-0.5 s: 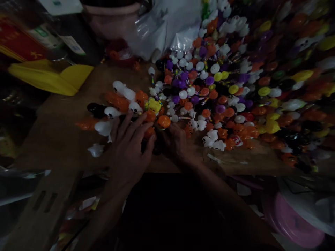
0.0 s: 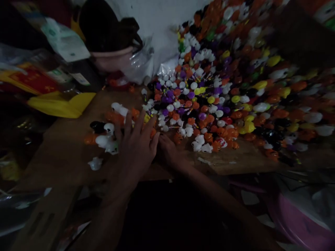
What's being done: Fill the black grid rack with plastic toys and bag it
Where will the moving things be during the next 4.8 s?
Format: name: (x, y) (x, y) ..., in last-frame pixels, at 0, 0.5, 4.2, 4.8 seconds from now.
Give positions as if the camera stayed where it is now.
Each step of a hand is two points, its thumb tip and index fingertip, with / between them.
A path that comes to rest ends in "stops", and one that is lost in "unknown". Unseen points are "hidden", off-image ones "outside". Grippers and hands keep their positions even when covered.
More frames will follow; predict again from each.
yellow cat toy with white collar: hidden hidden (259, 13) (197, 134)
left hand: (155, 132)/(154, 118) (149, 136)/(149, 127) (185, 126)/(189, 123) (186, 136)/(183, 134)
right hand: (152, 147)/(148, 139) (189, 111)/(185, 114) (261, 30)/(258, 37) (186, 147)/(186, 150)

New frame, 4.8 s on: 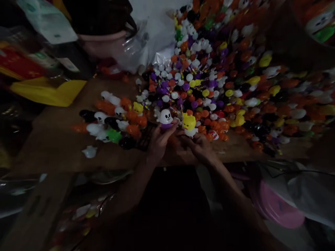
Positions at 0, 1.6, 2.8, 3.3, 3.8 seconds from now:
white skull toy with purple collar: (166, 118) (127, 157) (128, 159) (133, 159) (157, 142)
yellow cat toy with white collar: (189, 123) (149, 112) (145, 110) (135, 106) (135, 106)
left hand: (178, 126)/(176, 124) (144, 149)/(144, 148) (143, 153)/(143, 147) (151, 165)/(153, 160) (145, 162)/(144, 152)
right hand: (178, 136)/(179, 140) (151, 121)/(149, 121) (148, 121)/(149, 123) (155, 140)/(153, 144) (153, 151)/(152, 150)

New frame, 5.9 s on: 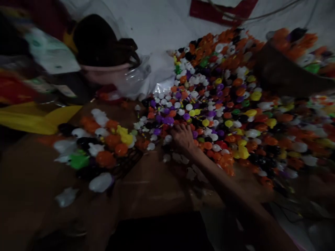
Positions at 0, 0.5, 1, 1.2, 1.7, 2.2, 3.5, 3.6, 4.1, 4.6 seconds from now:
left hand: (119, 182)/(115, 183) (109, 199)/(107, 194) (110, 199)/(107, 199) (119, 212)/(114, 206) (171, 144)/(158, 133) unknown
right hand: (171, 135)/(169, 133) (148, 132)/(144, 132) (157, 128)/(152, 126) (182, 123)/(176, 120) (203, 173)/(210, 159) (203, 167)/(203, 157) (260, 173)/(255, 167) (264, 176)/(258, 170) (248, 136)/(242, 134) (245, 133)/(240, 129)

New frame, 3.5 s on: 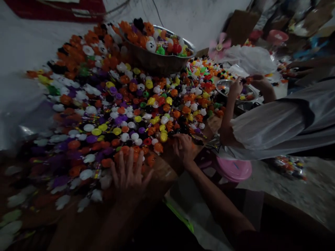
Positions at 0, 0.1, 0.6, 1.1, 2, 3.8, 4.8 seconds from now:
white stick toy with red collar: hidden hidden hidden hidden (70, 193) (63, 197) outside
left hand: (149, 167)/(138, 151) (143, 160)/(134, 144) (137, 121)/(139, 116) (152, 125)/(146, 128) outside unknown
right hand: (175, 141)/(171, 138) (179, 140)/(175, 138) (158, 116)/(156, 116) (157, 114)/(154, 112) (69, 223)/(87, 211) (39, 224)/(55, 210) outside

